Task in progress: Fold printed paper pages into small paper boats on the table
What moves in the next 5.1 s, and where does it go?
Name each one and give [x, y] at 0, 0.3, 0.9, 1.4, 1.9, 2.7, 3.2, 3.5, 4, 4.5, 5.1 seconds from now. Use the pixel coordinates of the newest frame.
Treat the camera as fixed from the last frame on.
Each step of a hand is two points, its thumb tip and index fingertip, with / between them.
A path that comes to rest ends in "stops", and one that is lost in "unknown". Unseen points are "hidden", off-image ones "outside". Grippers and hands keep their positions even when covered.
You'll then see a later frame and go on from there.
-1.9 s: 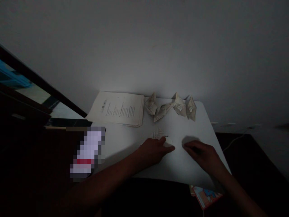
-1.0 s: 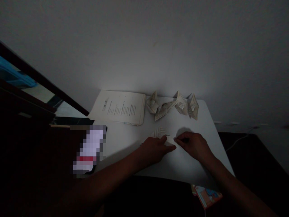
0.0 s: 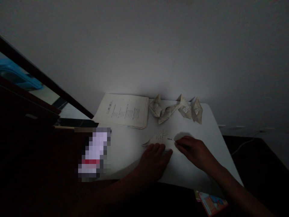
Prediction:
left hand: [166, 161]/[172, 151] [160, 157]/[162, 148] [163, 159]/[163, 143] [165, 153]/[164, 134] [164, 153]/[162, 134] [163, 153]/[161, 139] [163, 150]/[160, 141] [160, 151]/[161, 139] [159, 148]/[160, 137] [158, 148]/[160, 139] [159, 143]/[159, 138]
right hand: [179, 147]/[175, 145] [180, 155]/[174, 151] [173, 157]/[166, 147] [169, 150]/[162, 142] [176, 143]/[170, 136] [175, 153]/[174, 146] [174, 149]/[176, 143] [174, 149]/[175, 142] [175, 148]/[177, 140] [176, 146]/[179, 139] [174, 144]/[176, 138]

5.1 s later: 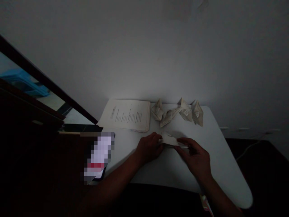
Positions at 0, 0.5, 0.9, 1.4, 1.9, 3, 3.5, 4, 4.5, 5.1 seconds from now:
partly folded printed paper: [168, 140] [166, 142] [159, 141] [162, 139] [164, 152] [161, 153] [162, 158] [163, 145] [161, 145] [160, 146]
left hand: [162, 146]/[162, 141] [159, 138]/[160, 135] [156, 132]/[158, 131] [157, 128]/[157, 129] [163, 138]/[162, 141] [165, 140]/[165, 145] [167, 143]/[165, 148] [167, 147]/[164, 142] [163, 147]/[161, 141] [164, 148]/[160, 144]
right hand: [176, 147]/[179, 141] [176, 144]/[172, 136] [164, 155]/[161, 141] [167, 147]/[167, 136] [172, 140]/[173, 137] [169, 144]/[171, 141] [168, 146]/[167, 139] [174, 138]/[174, 139] [173, 145]/[170, 137] [172, 146]/[170, 141]

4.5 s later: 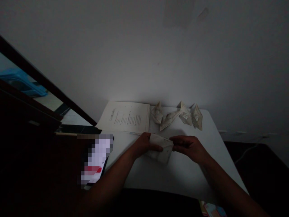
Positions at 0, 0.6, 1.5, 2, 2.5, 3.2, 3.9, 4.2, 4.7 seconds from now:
partly folded printed paper: [161, 148] [160, 150] [161, 151] [161, 151] [160, 151] [161, 153] [163, 153] [163, 151] [164, 155]
left hand: [163, 151]/[161, 144] [164, 152]/[160, 148] [166, 151]/[158, 150] [166, 150]/[159, 150] [165, 150]/[159, 148] [166, 151]/[161, 150] [167, 152]/[163, 149] [167, 150]/[164, 148] [169, 157]/[161, 155]
right hand: [173, 149]/[170, 140] [172, 150]/[170, 145] [171, 148]/[168, 147] [170, 147]/[171, 149] [172, 146]/[171, 151] [170, 147]/[173, 155] [171, 147]/[174, 156] [170, 149]/[170, 150] [170, 150]/[175, 158]

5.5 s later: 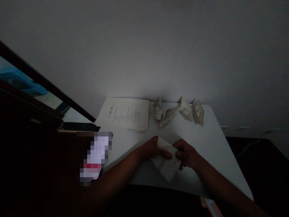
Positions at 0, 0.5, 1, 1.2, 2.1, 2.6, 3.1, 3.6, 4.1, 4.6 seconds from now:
partly folded printed paper: [167, 159] [168, 158] [172, 152] [172, 150] [167, 138] [165, 139] [163, 138] [163, 138] [166, 136] [162, 139]
left hand: [170, 159]/[171, 155] [167, 159]/[170, 152] [155, 149]/[155, 155] [148, 141]/[146, 149] [166, 142]/[166, 141] [166, 139]/[165, 135] [165, 137]/[161, 132] [158, 131]/[155, 131] [157, 132]/[153, 128] [169, 142]/[166, 137]
right hand: [176, 155]/[176, 160] [177, 147]/[179, 154] [185, 144]/[181, 145] [187, 142]/[183, 144] [173, 144]/[178, 153] [171, 144]/[176, 153] [169, 145]/[176, 153] [170, 145]/[176, 153] [173, 142]/[178, 152] [169, 145]/[174, 155]

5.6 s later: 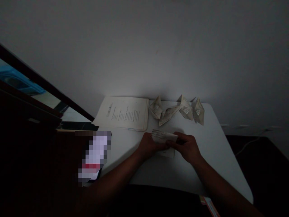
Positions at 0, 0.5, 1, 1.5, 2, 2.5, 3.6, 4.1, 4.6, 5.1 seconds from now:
left hand: [170, 147]/[169, 139] [170, 148]/[169, 139] [170, 152]/[170, 146] [167, 154]/[167, 147] [167, 155]/[167, 145] [167, 155]/[166, 147] [168, 150]/[166, 142] [168, 149]/[165, 142] [168, 150]/[166, 142] [169, 150]/[167, 144]
right hand: [167, 144]/[170, 144] [172, 138]/[171, 137] [169, 143]/[171, 145] [170, 144]/[169, 144] [171, 143]/[170, 145] [168, 144]/[167, 146] [176, 141]/[176, 141] [174, 140]/[174, 140] [172, 139]/[173, 140] [170, 138]/[171, 140]

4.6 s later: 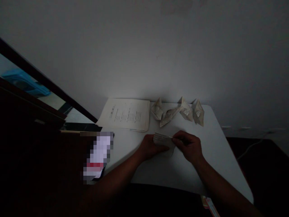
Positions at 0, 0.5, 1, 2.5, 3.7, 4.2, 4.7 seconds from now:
partly folded printed paper: [164, 145] [164, 144] [164, 145] [168, 150] [162, 137] [161, 138] [162, 146]
left hand: [168, 150]/[167, 143] [169, 150]/[167, 145] [169, 151]/[168, 146] [168, 155]/[167, 149] [160, 135]/[161, 141] [159, 137]/[158, 143] [162, 145]/[160, 144]
right hand: [172, 139]/[173, 141] [170, 139]/[171, 141] [170, 139]/[170, 141] [168, 136]/[167, 137] [169, 139]/[168, 138] [167, 137]/[167, 136] [167, 144]/[165, 138]

